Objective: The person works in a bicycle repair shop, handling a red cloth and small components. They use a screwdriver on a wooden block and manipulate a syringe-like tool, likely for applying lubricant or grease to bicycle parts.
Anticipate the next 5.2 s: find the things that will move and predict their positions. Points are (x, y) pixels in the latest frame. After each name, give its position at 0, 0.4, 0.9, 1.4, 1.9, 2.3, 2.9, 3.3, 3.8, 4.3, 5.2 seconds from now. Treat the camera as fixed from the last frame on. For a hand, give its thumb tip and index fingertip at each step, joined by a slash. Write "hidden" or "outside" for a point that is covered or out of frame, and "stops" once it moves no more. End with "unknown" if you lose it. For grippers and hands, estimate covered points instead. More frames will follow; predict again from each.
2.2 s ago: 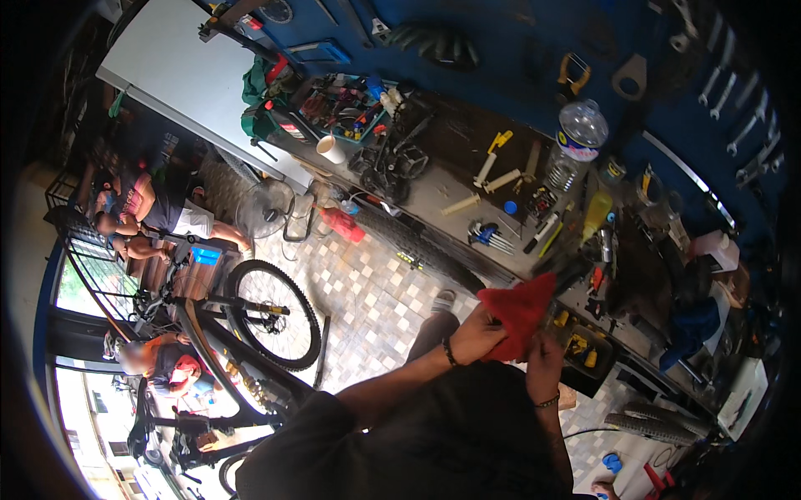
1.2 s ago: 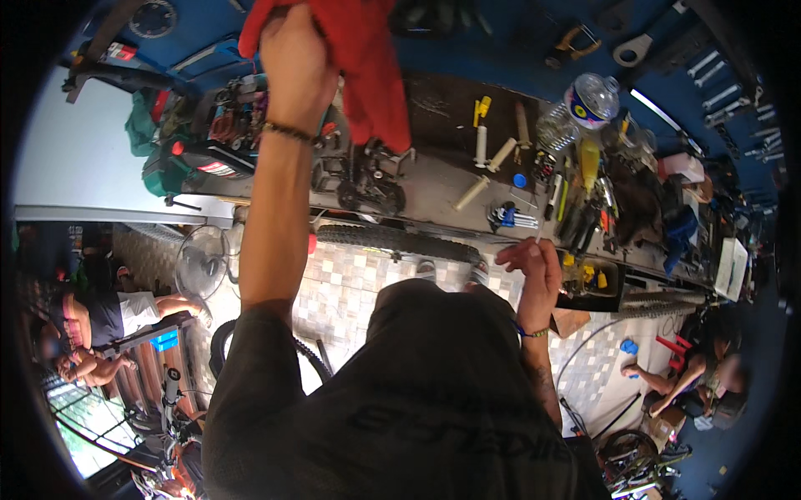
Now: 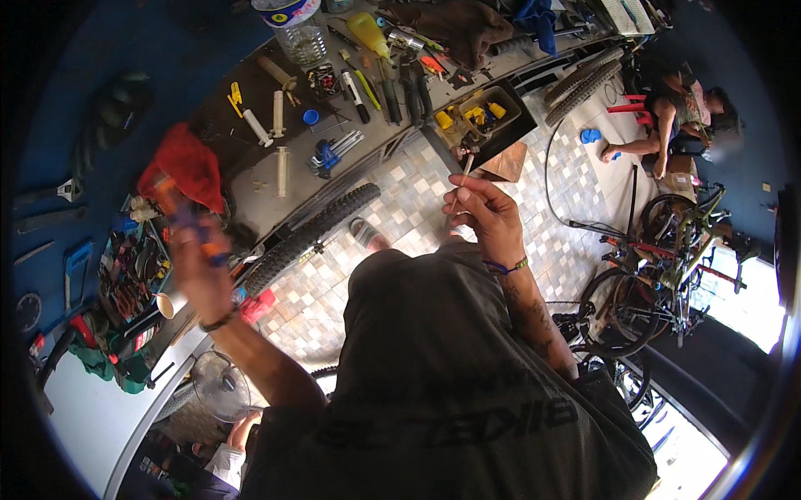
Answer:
blue and orange utility knife: (190, 219) (479, 210) (516, 209) (464, 214) (467, 174) (469, 149) (463, 136) (473, 185) (476, 184) stops
short clear tube: (468, 165) (517, 147) (519, 175) (519, 162) (519, 153) (519, 147) (491, 173) stops
small orange wooden stool: (506, 162) (506, 162) (506, 162) (506, 162) (517, 148) (500, 152) stops
left hand: (188, 233)/(190, 213) (477, 206)/(478, 219) (520, 206)/(515, 214) (466, 201)/(465, 216) (480, 162)/(468, 153) (478, 155)/(468, 156) (470, 143)/(461, 139) (470, 192)/(472, 175) (472, 190)/(479, 178) stops
right hand: (463, 191)/(453, 180) (520, 164)/(507, 157) (518, 182)/(514, 180) (517, 190)/(514, 191) (516, 156)/(517, 157) (519, 153)/(519, 153) (495, 180)/(497, 179) stops

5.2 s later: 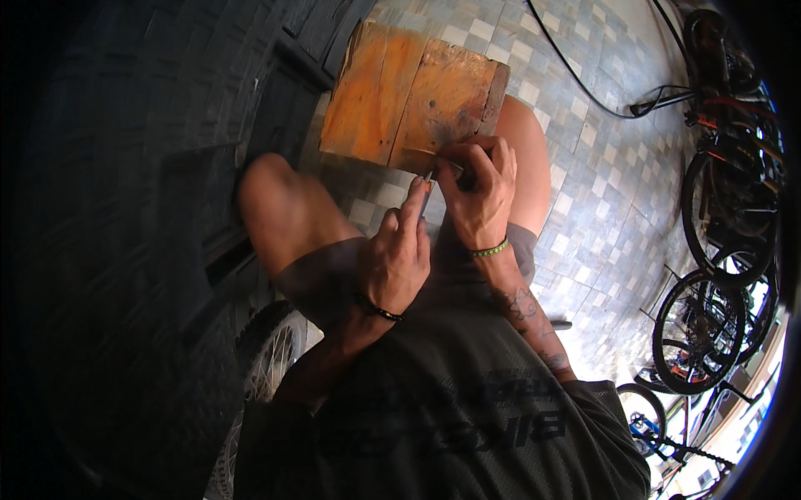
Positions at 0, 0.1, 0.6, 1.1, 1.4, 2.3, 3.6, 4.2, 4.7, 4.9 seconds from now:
blue and orange utility knife: (425, 197) (426, 197) (425, 188) (426, 184) (431, 173) (424, 188) (448, 333) hidden hidden hidden
short clear tube: (431, 155) (429, 156) (425, 154) (424, 153) (425, 153) (424, 156) hidden hidden outside hidden
left hand: (422, 224)/(419, 180) (421, 226)/(418, 181) (415, 229)/(415, 183) (415, 228)/(421, 177) (415, 219)/(419, 173) (412, 236)/(415, 184) (461, 344)/(454, 313) unknown
right hand: (446, 165)/(450, 157) (446, 165)/(449, 157) (446, 166)/(449, 157) (445, 166)/(449, 155) (447, 165)/(450, 154) (447, 164)/(453, 157) (464, 129)/(464, 129) (545, 223)/(528, 226) unknown

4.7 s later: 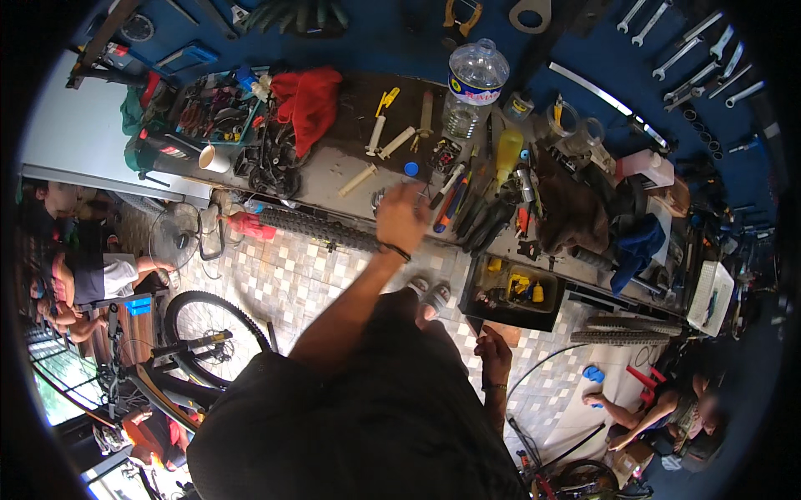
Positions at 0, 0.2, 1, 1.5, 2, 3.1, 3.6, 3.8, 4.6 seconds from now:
short clear tube: (474, 331) (484, 303) (381, 202) (375, 192) hidden (327, 162) (329, 178) (330, 190) hidden
yellowish plastic syringe: (397, 142) (397, 136) (344, 218) (338, 206) (344, 214) (289, 197) (290, 197) (289, 209) (354, 179)
left hand: (426, 202)/(422, 182) (396, 152)/(388, 138) (341, 225)/(353, 228) (335, 220)/(348, 218) (356, 223)/(359, 209) (303, 213)/(298, 199) (304, 213)/(306, 196) (291, 209)/(326, 231) (355, 188)/(346, 175)
right hand: (491, 335)/(486, 327) (501, 311)/(492, 311) (392, 190)/(396, 205) (369, 179)/(388, 194) (399, 189)/(415, 205) (334, 153)/(336, 161) (329, 173)/(351, 183) (328, 186)/(345, 187) (450, 198)/(447, 199)

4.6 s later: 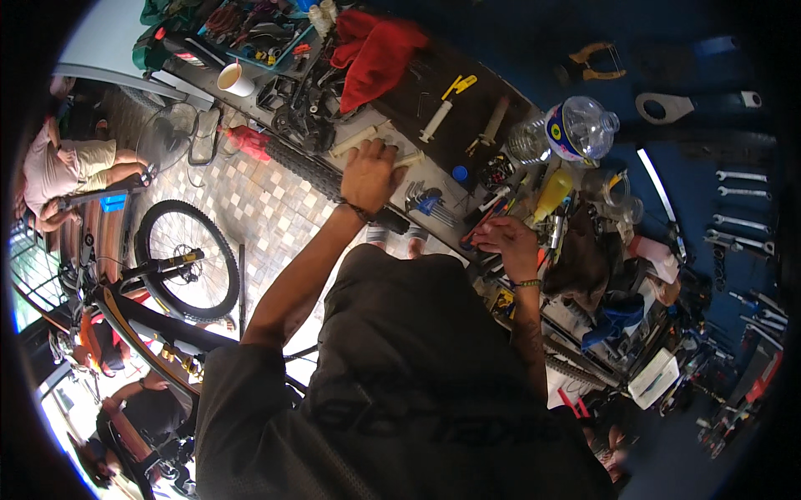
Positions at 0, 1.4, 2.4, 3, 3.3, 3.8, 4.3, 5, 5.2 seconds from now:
short clear tube: hidden (442, 237) (446, 232) (458, 260) (462, 254) (443, 224) (402, 219) (354, 214) (350, 199)
yellowish plastic syringe: (402, 161) (401, 234) (402, 235) (421, 261) (424, 256) (405, 236) (405, 249) (337, 244) (334, 232)
left hand: (397, 168)/(392, 150) (396, 233)/(393, 224) (401, 246)/(409, 226) (401, 258)/(422, 252) (412, 273)/(429, 239) (389, 253)/(404, 224) (383, 267)/(391, 240) (329, 254)/(334, 243) (325, 244)/(334, 232)
right hand: (491, 222)/(486, 219) (445, 232)/(450, 232) (457, 228)/(457, 228) (462, 266)/(476, 262) (466, 237)/(473, 252) (475, 209)/(455, 221) (421, 242)/(429, 248) (395, 141)/(386, 135) (394, 139)/(389, 133)

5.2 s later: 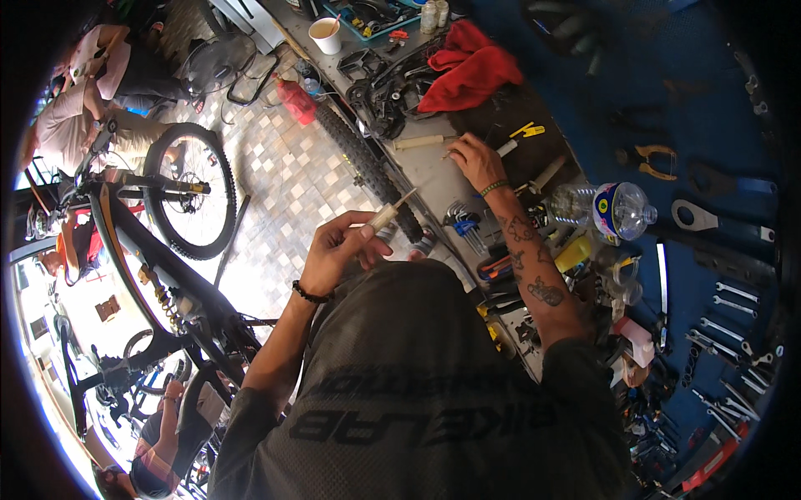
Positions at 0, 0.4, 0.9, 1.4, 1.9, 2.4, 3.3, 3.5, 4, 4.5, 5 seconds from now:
short clear tube: (408, 195) (442, 182) (464, 197) (452, 210) (464, 215) (470, 223) hidden hidden hidden hidden (437, 183)
yellowish plastic syringe: (380, 220) (406, 207) (428, 216) (425, 222) hidden hidden (360, 227) (359, 225) (360, 229) (360, 233) (368, 184)
small brass fitting: (446, 155) (462, 175) (480, 190) (468, 205) (470, 212) (476, 223) (479, 234) (472, 235) (474, 241) (462, 234) hidden
left hand: (369, 227)/(378, 219) (396, 218)/(405, 198) (414, 225)/(429, 206) (428, 222)/(440, 217) (453, 221)/(452, 221) (455, 226)/(453, 219) (459, 248)/(473, 232) (453, 249)/(468, 233) (457, 246)/(460, 244) (448, 248)/(452, 243) (425, 191)/(425, 186)
right hand: (453, 154)/(451, 147) (466, 181)/(463, 171) (482, 196)/(479, 184) (471, 210)/(472, 198) (473, 221)/(476, 210) (479, 228)/(487, 217) (484, 241)/(489, 231) (476, 243)/(477, 236) (480, 247)/(485, 237) (467, 239)/(465, 251) (457, 170)/(456, 160)

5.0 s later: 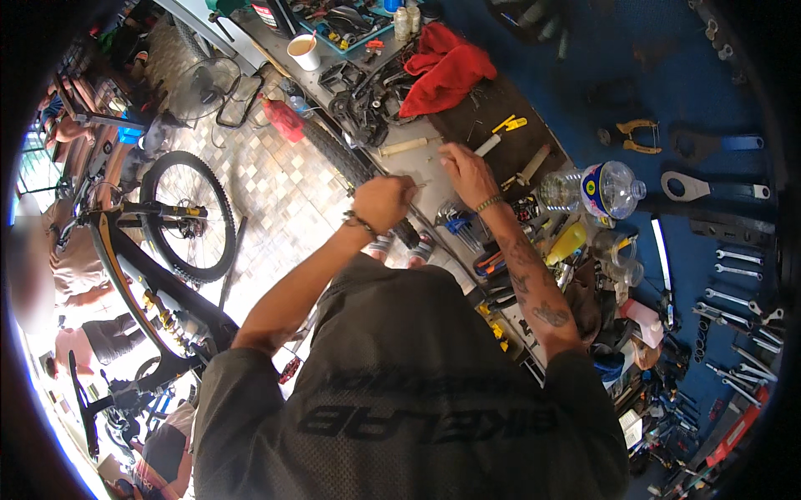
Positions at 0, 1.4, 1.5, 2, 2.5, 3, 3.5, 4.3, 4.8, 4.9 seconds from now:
short clear tube: (422, 185) (439, 175) stops
yellowish plastic syringe: (354, 194) (405, 183) stops
yellowish plastic syringe: (404, 146) (439, 219) (441, 216) hidden hidden hidden hidden (398, 160) hidden hidden
small brass fitting: hidden (460, 218) (457, 217) (450, 225) (454, 224) (448, 272) (430, 259) (421, 152) hidden hidden
left hand: (411, 194)/(411, 190) (432, 221)/(432, 227) (431, 220)/(432, 225) (437, 226)/(429, 239) (445, 226)/(437, 242) (442, 268)/(423, 297) (422, 265)/(417, 273) (377, 160)/(389, 144) (420, 162)/(427, 155) (419, 161)/(427, 155)
right hand: (440, 169)/(438, 160) (462, 223)/(465, 211) (460, 223)/(463, 210) (456, 230)/(456, 217) (457, 231)/(460, 219) (456, 272)/(456, 261) (437, 262)/(435, 255) (487, 300)/(494, 294) (479, 384)/(482, 380) (468, 381)/(472, 378)

